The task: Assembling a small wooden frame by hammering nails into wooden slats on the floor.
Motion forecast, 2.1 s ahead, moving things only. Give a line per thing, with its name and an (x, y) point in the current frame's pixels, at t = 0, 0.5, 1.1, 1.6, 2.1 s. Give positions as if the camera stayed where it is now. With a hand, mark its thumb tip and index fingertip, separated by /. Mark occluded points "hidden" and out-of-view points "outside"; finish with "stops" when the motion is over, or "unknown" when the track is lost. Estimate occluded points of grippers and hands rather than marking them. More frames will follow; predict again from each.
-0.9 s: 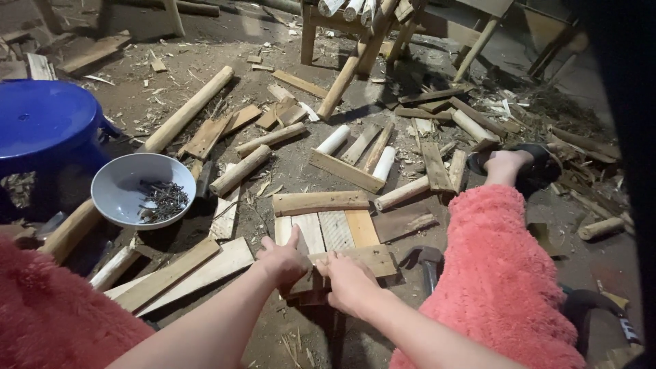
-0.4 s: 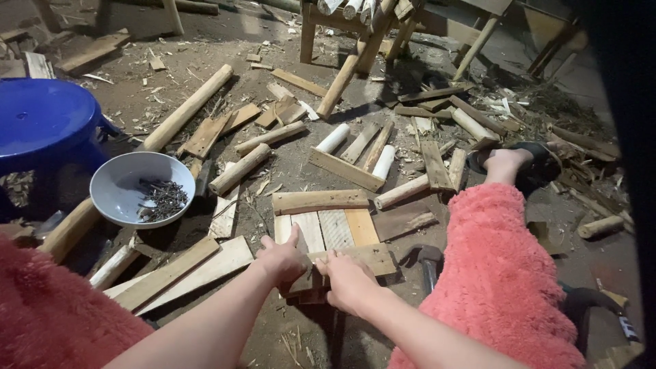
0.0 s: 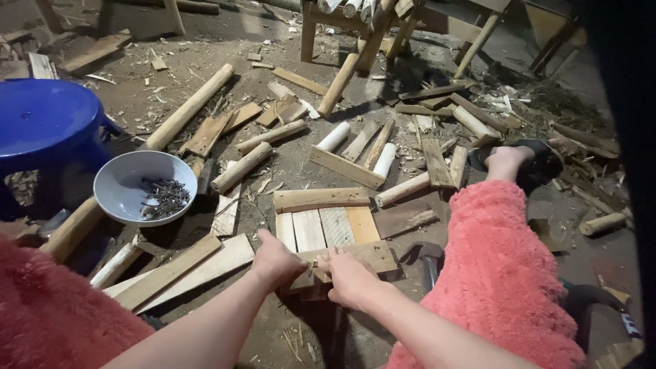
left hand: (304, 267)/(272, 242) (254, 264)/(274, 257) (297, 258)/(291, 267) (301, 260)/(285, 270) (301, 262)/(284, 272)
right hand: (340, 293)/(321, 263) (339, 298)/(316, 261) (345, 296)/(314, 259) (361, 250)/(348, 240) (429, 309)/(434, 307)

